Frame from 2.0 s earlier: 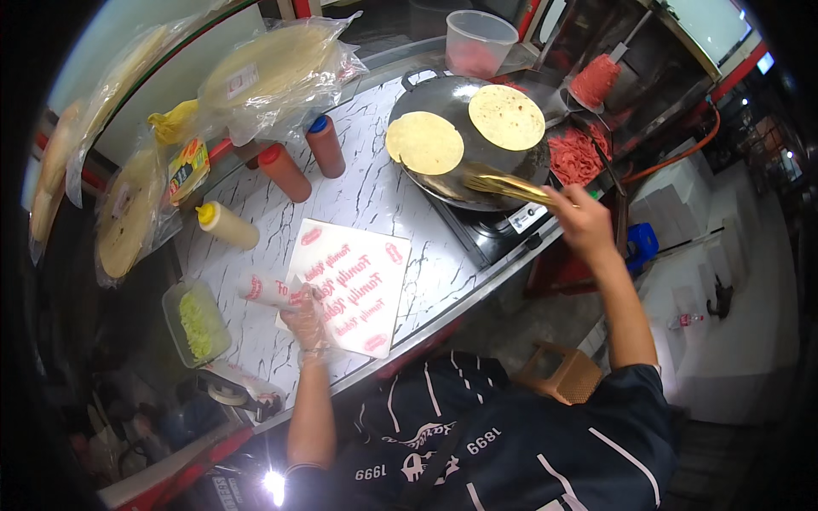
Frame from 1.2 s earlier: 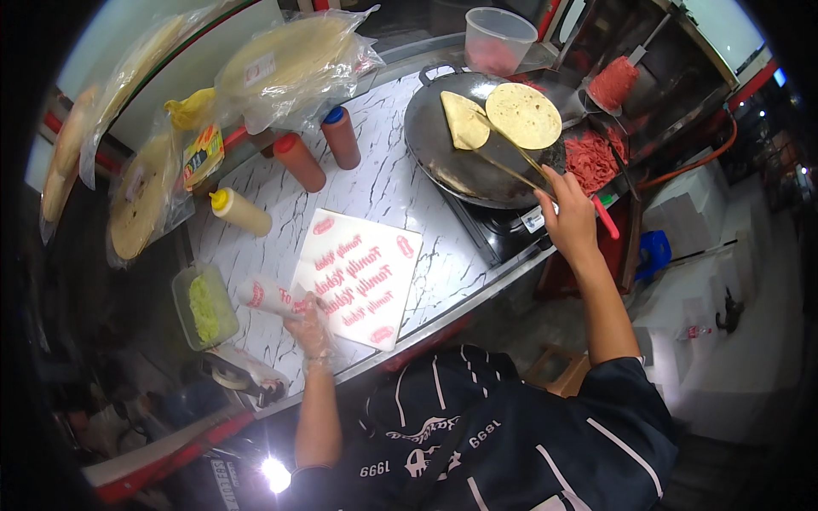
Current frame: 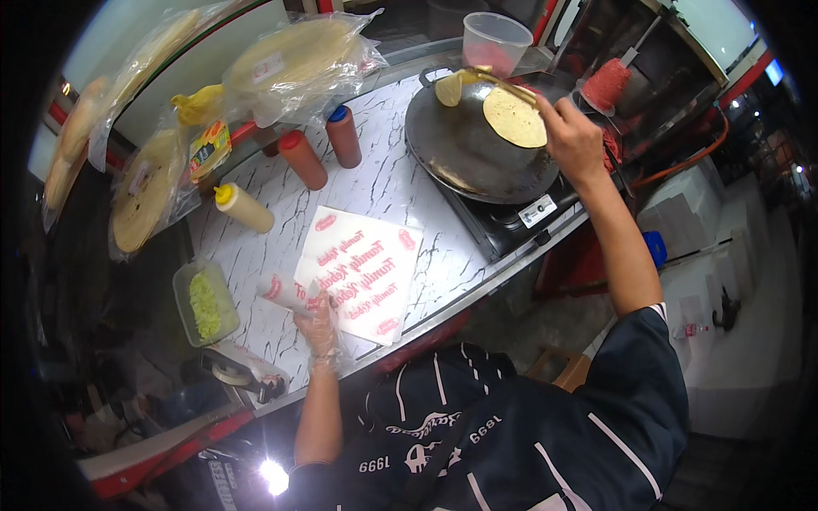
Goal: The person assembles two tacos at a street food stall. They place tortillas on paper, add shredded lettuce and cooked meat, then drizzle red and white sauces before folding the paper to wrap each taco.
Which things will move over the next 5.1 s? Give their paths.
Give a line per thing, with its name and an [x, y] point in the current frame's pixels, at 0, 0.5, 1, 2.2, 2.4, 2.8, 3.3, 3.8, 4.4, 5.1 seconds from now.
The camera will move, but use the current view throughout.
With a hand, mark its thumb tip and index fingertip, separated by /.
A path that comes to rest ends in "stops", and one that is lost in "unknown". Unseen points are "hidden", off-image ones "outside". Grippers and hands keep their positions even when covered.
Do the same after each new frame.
gold metal tongs: [504, 86] [503, 163] [405, 204] [358, 253] stops
taco wrapped in printed paper: [291, 294] [291, 290] [277, 296] [207, 399] [207, 388] [240, 350] [301, 284] [317, 309] [317, 303] [312, 302]
round tortilla with a torn edge: [450, 88] [465, 134] [448, 140] stops
left hand: [322, 294]/[312, 291] [325, 291]/[315, 288] [318, 307]/[320, 308] [245, 404]/[246, 395] [244, 395]/[244, 387] [247, 363]/[272, 359] [337, 301]/[315, 281] [322, 342]/[317, 341] [325, 335]/[325, 337] [363, 351]/[340, 323]
right hand: [551, 121]/[541, 101] [532, 184]/[532, 170] [441, 236]/[442, 214] [275, 388]/[277, 385] [293, 376]/[301, 374] [262, 357]/[273, 345] [314, 306]/[306, 280] [343, 324]/[333, 315] [336, 317]/[332, 297] [275, 398]/[270, 382]

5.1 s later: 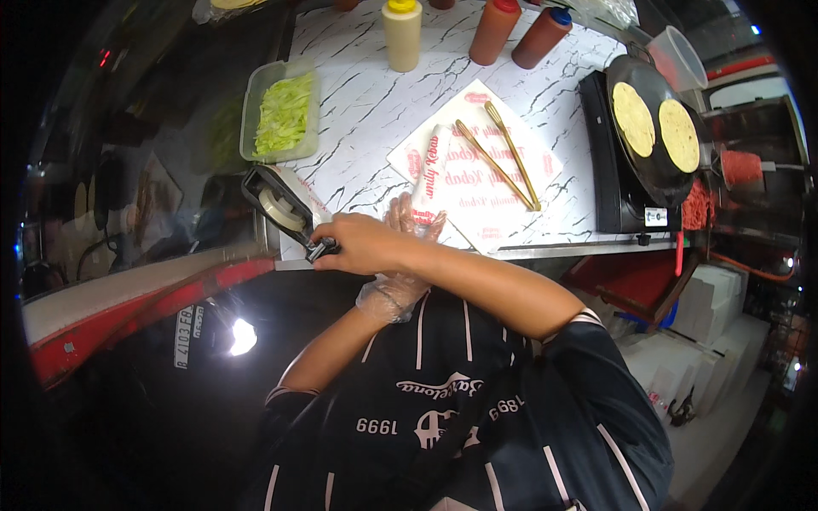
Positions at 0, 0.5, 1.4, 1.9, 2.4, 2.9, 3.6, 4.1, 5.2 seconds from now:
gold metal tongs: [504, 157] [504, 157] [493, 149] [640, 172] [699, 148] [670, 159] [686, 217] [635, 192] [545, 196]
taco wrapped in printed paper: [431, 178] [431, 177] [434, 169] [355, 113] [358, 129] stops
round tortilla with brown spots: [679, 135] [679, 135] [679, 135] [679, 135] [678, 127] [464, 163] [479, 167] stops
handful of shredded lettuce: hidden hidden hidden hidden hidden hidden hidden [256, 104] [487, 165]
left hand: [447, 254]/[440, 213] [448, 249]/[438, 210] [441, 233]/[438, 192] [357, 137]/[353, 113] [449, 173]/[449, 150] [445, 151]/[452, 152] [273, 120]/[269, 102] [249, 106]/[252, 101] [446, 173]/[466, 146]
right hand: [323, 265]/[321, 242] [350, 253]/[348, 249] [485, 167]/[499, 156] [649, 230]/[666, 210] [715, 190]/[721, 178] [677, 188]/[679, 180] [682, 227]/[689, 214] [638, 235]/[652, 212] [557, 229]/[566, 204]

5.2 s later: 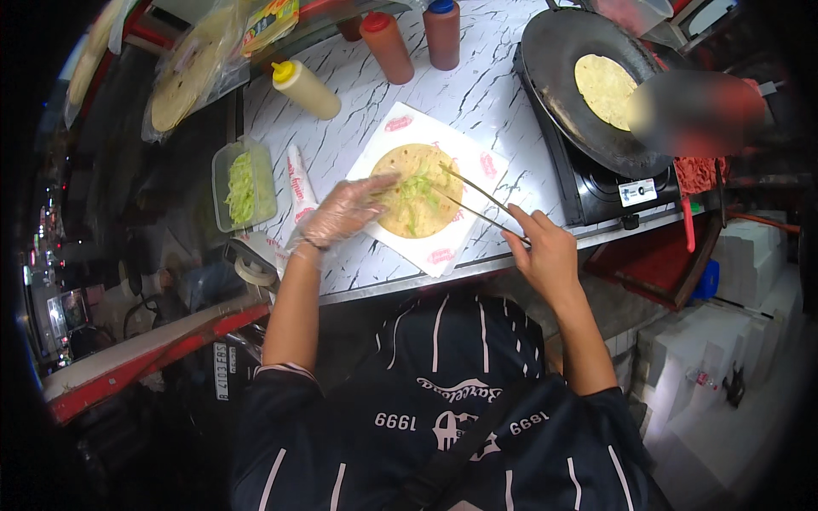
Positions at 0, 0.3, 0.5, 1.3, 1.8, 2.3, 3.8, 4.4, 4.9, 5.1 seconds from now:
gold metal tongs: [486, 204] [468, 203] [455, 209] [454, 234] [457, 226] [484, 208] [703, 84] [650, 72] [703, 69] [713, 64]
bunch of red meat strips: hidden hidden hidden hidden hidden hidden [694, 73] [639, 54] [680, 35] [669, 21]
left hand: [380, 207]/[394, 175] [288, 180]/[288, 155] [235, 188]/[234, 174] [379, 188]/[390, 169] [229, 191]/[228, 174] [398, 212]/[409, 176] [371, 204]/[361, 184] [380, 193]/[371, 173] [339, 217]/[330, 197] [334, 223]/[327, 201]
right hand: [508, 236]/[513, 207] [497, 234]/[500, 203] [489, 238]/[491, 207] [491, 258]/[490, 230] [487, 252]/[486, 227] [516, 238]/[517, 217] [714, 113]/[717, 97] [652, 84]/[657, 83] [711, 88]/[713, 78] [736, 110]/[737, 91]

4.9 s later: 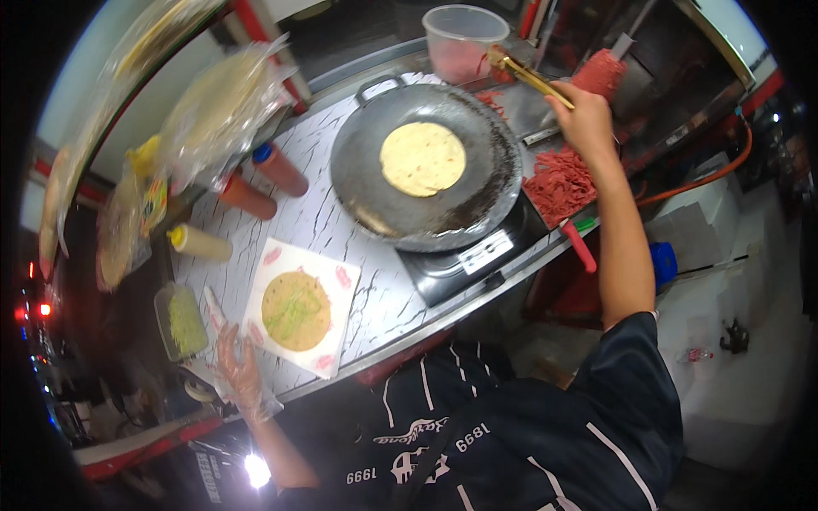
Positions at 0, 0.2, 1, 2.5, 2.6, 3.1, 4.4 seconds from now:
gold metal tongs: [532, 79] [505, 76] [341, 319] [513, 107] [535, 136] [496, 97] [556, 128]
bunch of red meat strips: [492, 59] [428, 68] [299, 323] stops
left hand: [245, 343]/[235, 328] [243, 348]/[233, 331] [302, 330]/[295, 313] [267, 319]/[242, 279] [260, 315]/[236, 276] [262, 327]/[240, 294] [281, 329]/[258, 295]
right hand: [547, 95]/[549, 81] [548, 112]/[546, 86] [369, 329]/[361, 314] [529, 128]/[530, 131] [554, 144]/[550, 154] [508, 108]/[511, 115] [567, 147]/[570, 140]

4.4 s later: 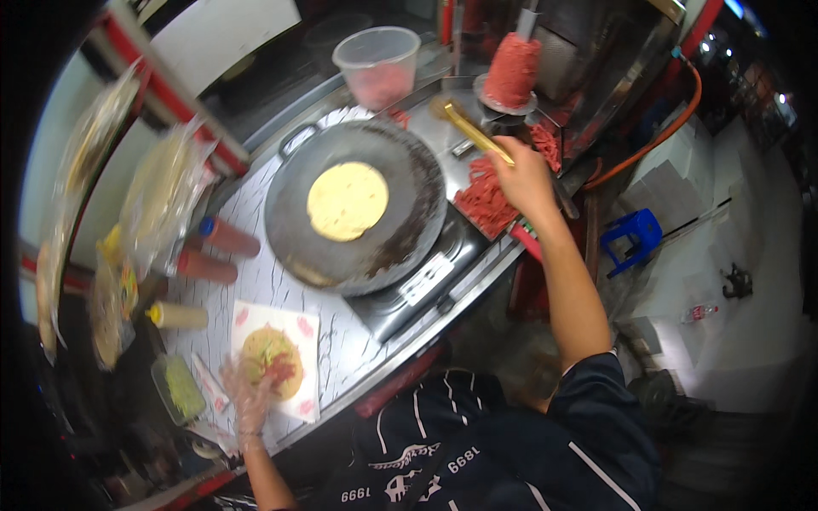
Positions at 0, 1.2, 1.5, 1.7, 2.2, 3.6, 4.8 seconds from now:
gold metal tongs: [476, 133] [425, 129] [457, 103] [406, 107] [301, 352] [433, 131] [416, 165]
small bunch of red meat strips: hidden [388, 122] [405, 89] [330, 125] [274, 357] hidden hidden
left hand: [266, 382]/[238, 354] [234, 386]/[210, 362] [235, 407]/[213, 387] [244, 404]/[224, 386] [269, 385]/[250, 367] [229, 342]/[208, 311] [239, 387]/[219, 366]
right hand: [490, 150]/[495, 141] [440, 145]/[442, 138] [481, 120]/[475, 104] [472, 134]/[461, 113] [341, 359]/[323, 341] [451, 143]/[448, 141] [459, 168]/[443, 147]

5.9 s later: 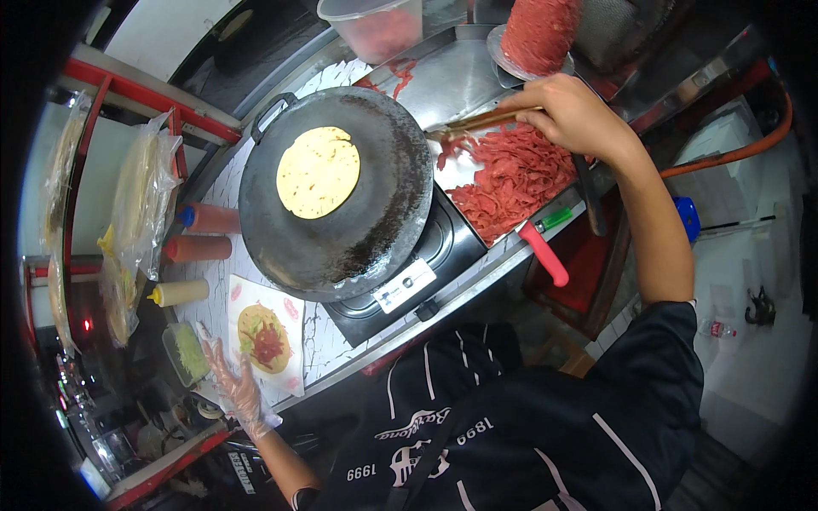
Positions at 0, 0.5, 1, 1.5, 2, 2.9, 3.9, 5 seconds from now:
gold metal tongs: [479, 120] [479, 129] [524, 146] [504, 145] [438, 118] [429, 200] [442, 229] [102, 312]
round tortilla with a torn edge: [318, 172] [318, 172] [318, 172] [318, 172] [318, 172] [318, 172] [318, 172] [115, 310]
clump of red meat slices: [451, 146] [437, 121] [492, 135] [491, 135] hidden hidden hidden hidden
left hand: [242, 358]/[219, 339] [242, 353]/[218, 336] [238, 353]/[216, 333] [241, 362]/[219, 344] [240, 353]/[218, 333] [234, 376]/[213, 362] [237, 369]/[219, 352] [254, 389]/[231, 375]
right hand: [520, 118]/[504, 105] [523, 136]/[513, 122] [560, 157]/[547, 133] [544, 147]/[520, 130] [474, 119]/[452, 107] [506, 210]/[467, 191] [486, 254]/[480, 252] [106, 309]/[105, 294]

